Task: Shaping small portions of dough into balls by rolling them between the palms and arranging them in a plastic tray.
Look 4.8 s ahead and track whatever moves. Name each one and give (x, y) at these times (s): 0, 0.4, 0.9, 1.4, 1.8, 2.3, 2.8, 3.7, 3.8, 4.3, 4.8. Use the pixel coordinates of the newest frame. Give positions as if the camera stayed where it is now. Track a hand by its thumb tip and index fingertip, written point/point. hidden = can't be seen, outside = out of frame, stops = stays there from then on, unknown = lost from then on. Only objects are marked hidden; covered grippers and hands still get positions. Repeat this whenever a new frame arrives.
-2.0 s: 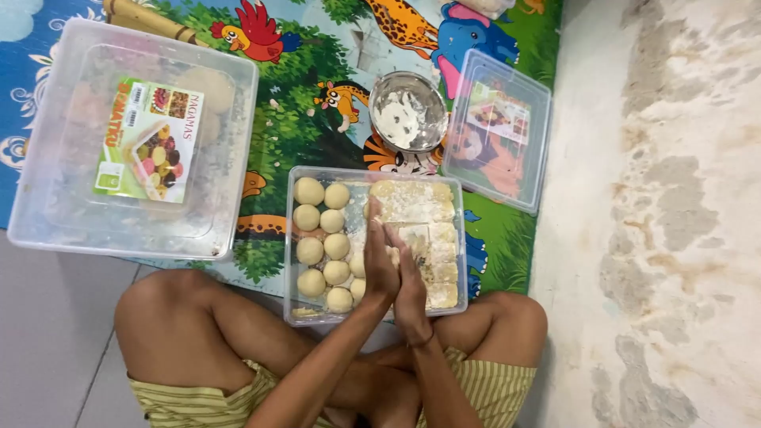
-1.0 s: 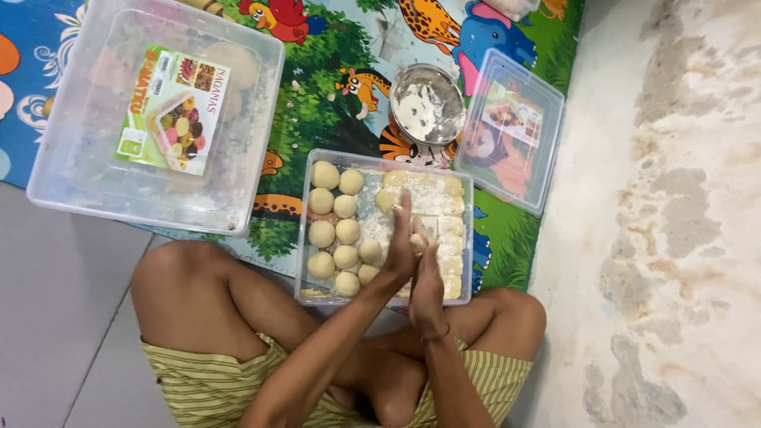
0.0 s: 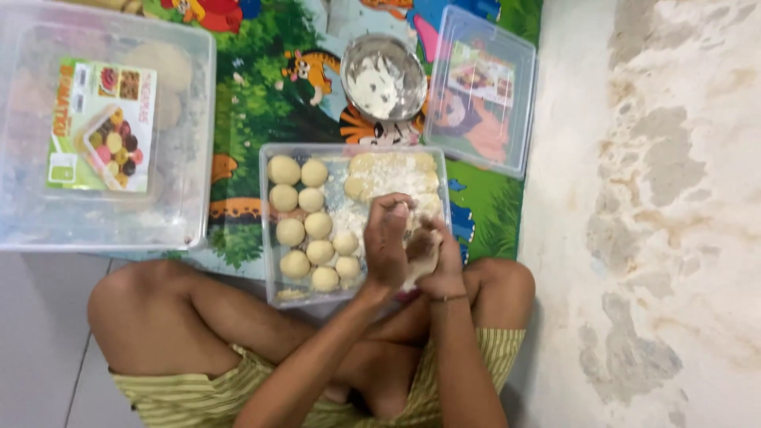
small piece of pale dough: (420, 247) (413, 257) (421, 246) (391, 244) (402, 252) (412, 260) (420, 268) (425, 266) (425, 266) (427, 266) hidden
left hand: (402, 205)/(412, 202) (378, 219)/(400, 211) (399, 214)/(415, 200) (362, 201)/(382, 183) (401, 222)/(423, 217) (390, 205)/(403, 243) (405, 222)/(396, 190) (390, 204)/(397, 183) (404, 208)/(414, 186) (419, 231)/(440, 242) (439, 263)/(452, 235)
right hand: (433, 216)/(434, 228) (445, 224)/(438, 214) (429, 227)/(430, 209) (410, 240)/(398, 210) (425, 195)/(456, 182) (442, 238)/(427, 226) (459, 245)/(452, 232) (423, 239)/(417, 214) (429, 240)/(428, 219) (493, 217)/(476, 198) (489, 240)/(472, 202)

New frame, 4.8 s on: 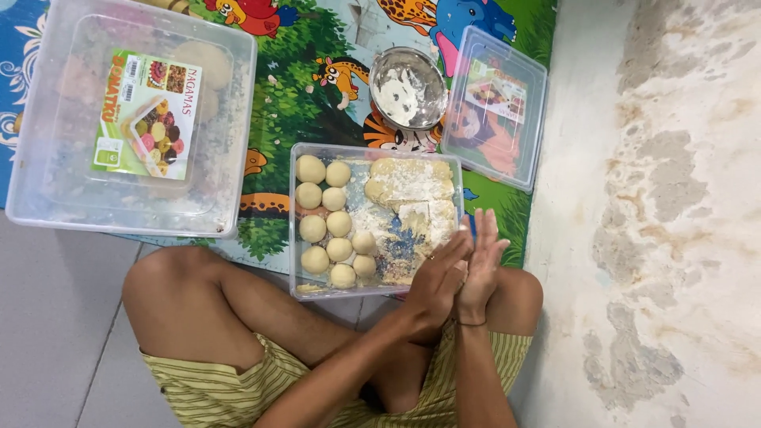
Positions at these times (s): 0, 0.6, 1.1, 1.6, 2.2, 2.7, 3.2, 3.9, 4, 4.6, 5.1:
small piece of pale dough: hidden hidden hidden hidden hidden hidden (460, 280) (429, 249) (406, 237) (405, 261) (437, 263)
left hand: (462, 264)/(473, 240) (450, 217)/(437, 179) (414, 210)/(418, 191) (447, 230)/(453, 245) (461, 245)/(465, 211) (433, 215)/(414, 181) (430, 226)/(441, 201) (413, 208)/(428, 242) (387, 198)/(400, 231) (362, 208)/(383, 201) (397, 196)/(404, 186)
right hand: (509, 246)/(491, 211) (484, 252)/(454, 222) (467, 268)/(481, 244) (486, 225)/(481, 208) (484, 225)/(470, 205) (459, 237)/(438, 240) (476, 244)/(470, 256) (482, 240)/(453, 235) (466, 243)/(446, 236) (400, 254)/(398, 229) (455, 228)/(451, 259)

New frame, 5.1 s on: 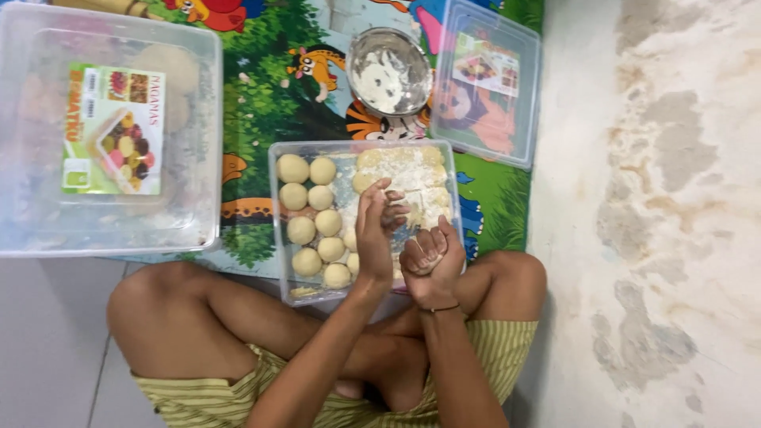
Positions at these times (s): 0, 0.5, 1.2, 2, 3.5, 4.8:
small piece of pale dough: (428, 258) (417, 254) (402, 248) (431, 280) (446, 258) (455, 245)
left hand: (378, 194)/(386, 181) (484, 289)/(486, 255) (385, 200)/(426, 196) (385, 206)/(404, 201) (395, 207)/(418, 193) (429, 238)/(439, 214)
right hand: (444, 219)/(442, 253) (474, 232)/(452, 235) (459, 245)/(466, 219) (437, 235)/(443, 266) (464, 217)/(465, 249) (475, 213)/(458, 229)

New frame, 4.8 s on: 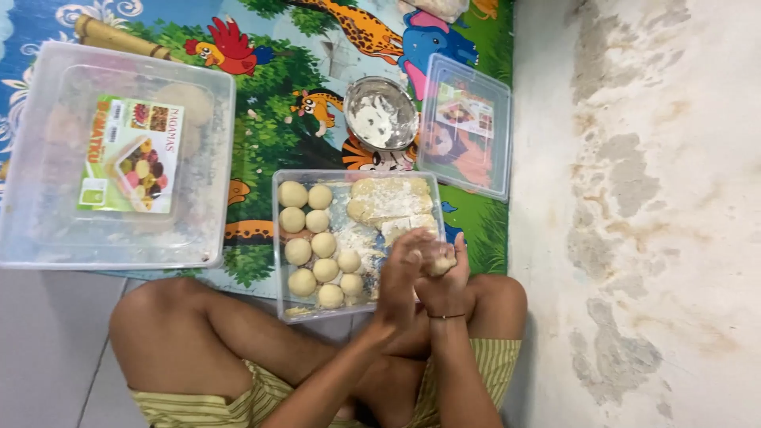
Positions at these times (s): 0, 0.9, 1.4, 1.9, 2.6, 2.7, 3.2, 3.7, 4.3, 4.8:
small piece of pale dough: (440, 263) (375, 261) (434, 270) (398, 267) (400, 262) (391, 260) (425, 274) (401, 261) (454, 260) (407, 269)
left hand: (416, 248)/(425, 228) (357, 224)/(372, 250) (392, 231)/(406, 235) (389, 237)/(399, 258) (397, 235)/(406, 245) (383, 235)/(396, 246) (401, 239)/(423, 244) (392, 233)/(405, 258) (405, 242)/(406, 244) (401, 245)/(415, 247)
right hand: (457, 233)/(442, 248) (427, 265)/(411, 253) (442, 235)/(442, 259) (445, 253)/(431, 251) (460, 242)/(440, 252) (456, 247)/(439, 253) (438, 243)/(439, 261) (426, 258)/(415, 256) (469, 231)/(457, 249) (462, 251)/(446, 247)

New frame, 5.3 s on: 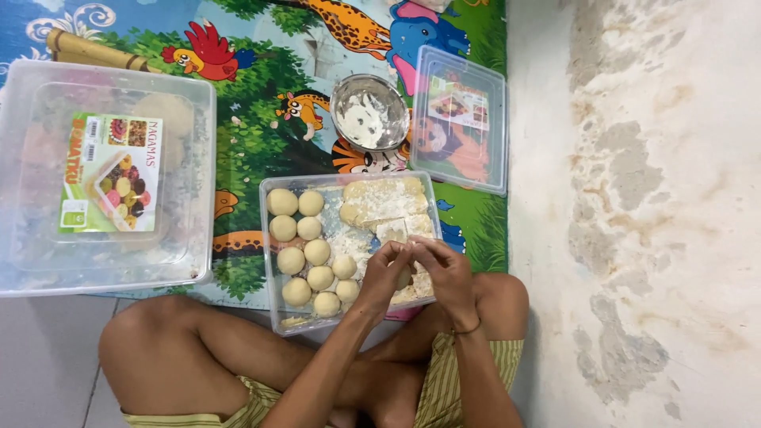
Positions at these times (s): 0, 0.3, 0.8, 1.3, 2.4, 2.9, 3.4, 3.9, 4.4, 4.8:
small piece of pale dough: (403, 271) (396, 273) (380, 262) (378, 262) (396, 276) (440, 283) (427, 285) (414, 288) (408, 278) (403, 270)
left hand: (409, 244)/(409, 260) (398, 241)/(404, 250) (370, 232)/(379, 244) (371, 234)/(385, 248) (391, 246)/(405, 265) (398, 247)/(421, 257) (435, 268)/(432, 288) (412, 251)/(425, 265) (432, 268)/(433, 277) (400, 247)/(409, 269)
right hand: (413, 249)/(411, 237) (428, 245)/(424, 244) (390, 283)/(396, 253) (373, 294)/(378, 256) (451, 265)/(437, 263) (455, 250)/(445, 276) (416, 284)/(420, 284) (434, 267)/(420, 266) (454, 253)/(442, 274) (434, 258)/(424, 259)

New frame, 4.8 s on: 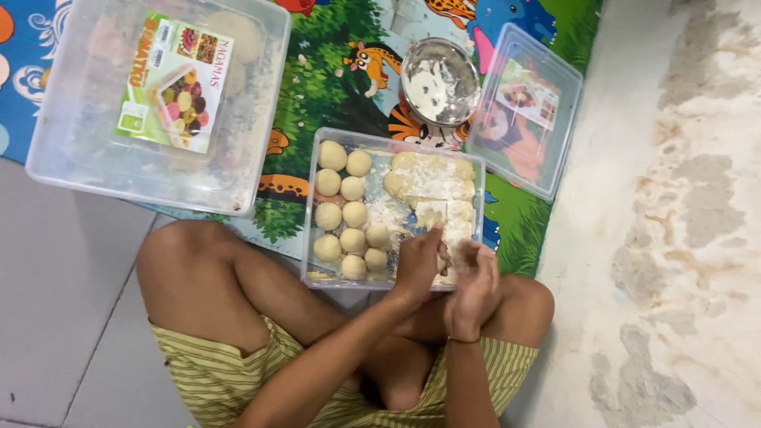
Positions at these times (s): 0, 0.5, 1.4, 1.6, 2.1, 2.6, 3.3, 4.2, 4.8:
small piece of pale dough: (441, 256) (457, 269) (461, 273) (439, 266) (467, 278) (455, 276) hidden (473, 273) hidden
left hand: (444, 232)/(447, 256) (441, 233)/(452, 245) (431, 234)/(453, 250) (431, 235)/(451, 256) (437, 228)/(456, 246) (443, 238)/(459, 259) (456, 248)/(468, 266) (467, 259)/(478, 254) (459, 256)/(477, 257)
right hand: (476, 251)/(464, 249) (475, 240)/(450, 253) (485, 255)/(466, 268) (495, 261)/(478, 264) (477, 257)/(470, 265) (468, 267)/(456, 264) (472, 257)/(460, 263) (480, 262)/(467, 253) (473, 270)/(473, 276)

